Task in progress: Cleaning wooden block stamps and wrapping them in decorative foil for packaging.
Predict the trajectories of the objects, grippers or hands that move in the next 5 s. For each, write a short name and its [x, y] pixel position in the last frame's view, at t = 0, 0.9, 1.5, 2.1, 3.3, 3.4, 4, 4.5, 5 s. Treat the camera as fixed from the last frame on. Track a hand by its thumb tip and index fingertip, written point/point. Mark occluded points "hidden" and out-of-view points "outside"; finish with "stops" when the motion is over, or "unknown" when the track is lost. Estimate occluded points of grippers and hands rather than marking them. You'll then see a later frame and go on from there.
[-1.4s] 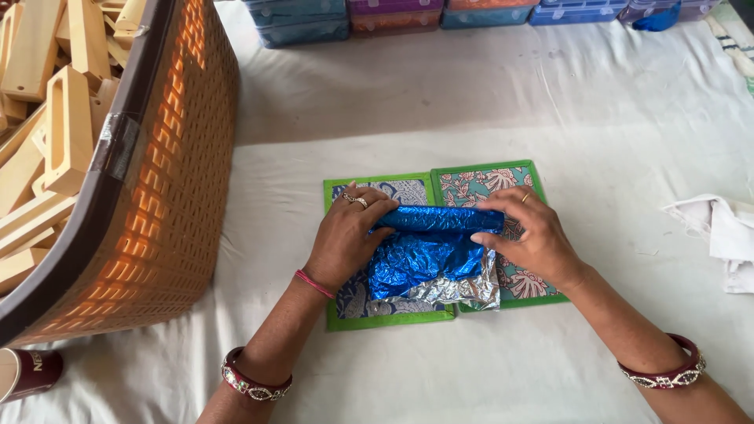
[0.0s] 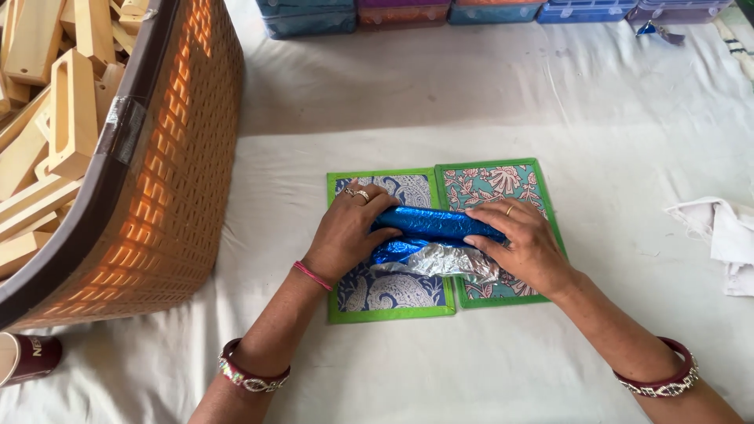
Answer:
shiny blue foil roll: [437, 225] [435, 231] [426, 240] [429, 246] [420, 248] [413, 246] [431, 247] [427, 247] [437, 115]
left hand: [399, 235]/[396, 205] [354, 232]/[350, 180] [393, 251]/[385, 224] [407, 259]/[403, 220] [389, 259]/[390, 225] [371, 259]/[380, 225] [424, 281]/[417, 221] [382, 258]/[386, 222] [398, 130]/[397, 107]
right hand: [468, 243]/[468, 214] [463, 246]/[462, 217] [456, 265]/[461, 240] [450, 269]/[447, 234] [454, 263]/[446, 229] [455, 263]/[446, 231] [459, 264]/[452, 230] [464, 268]/[452, 229] [466, 134]/[463, 105]

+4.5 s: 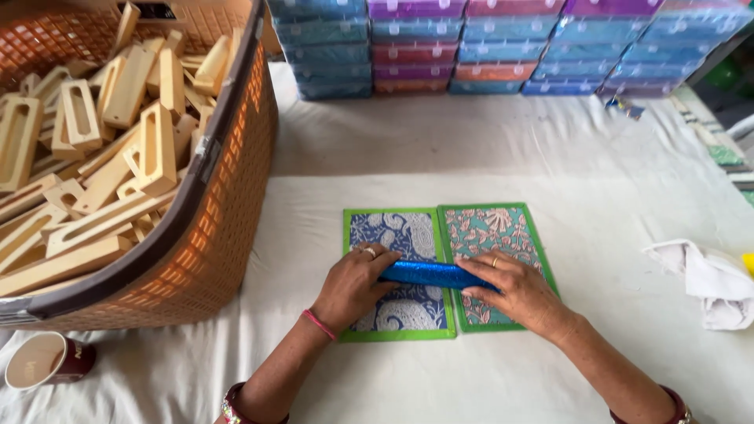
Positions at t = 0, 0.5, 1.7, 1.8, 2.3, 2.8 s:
shiny blue foil roll: [434, 274] [440, 165] [444, 144] stops
left hand: [394, 285]/[397, 253] [407, 178]/[406, 159] [404, 152]/[402, 138] [403, 150]/[401, 128] [409, 152]/[411, 128] [398, 155]/[401, 128]
right hand: [467, 296]/[455, 261] [465, 181]/[462, 158] [480, 157]/[481, 133] [479, 157]/[482, 133] [483, 152]/[485, 129] [493, 147]/[495, 124]

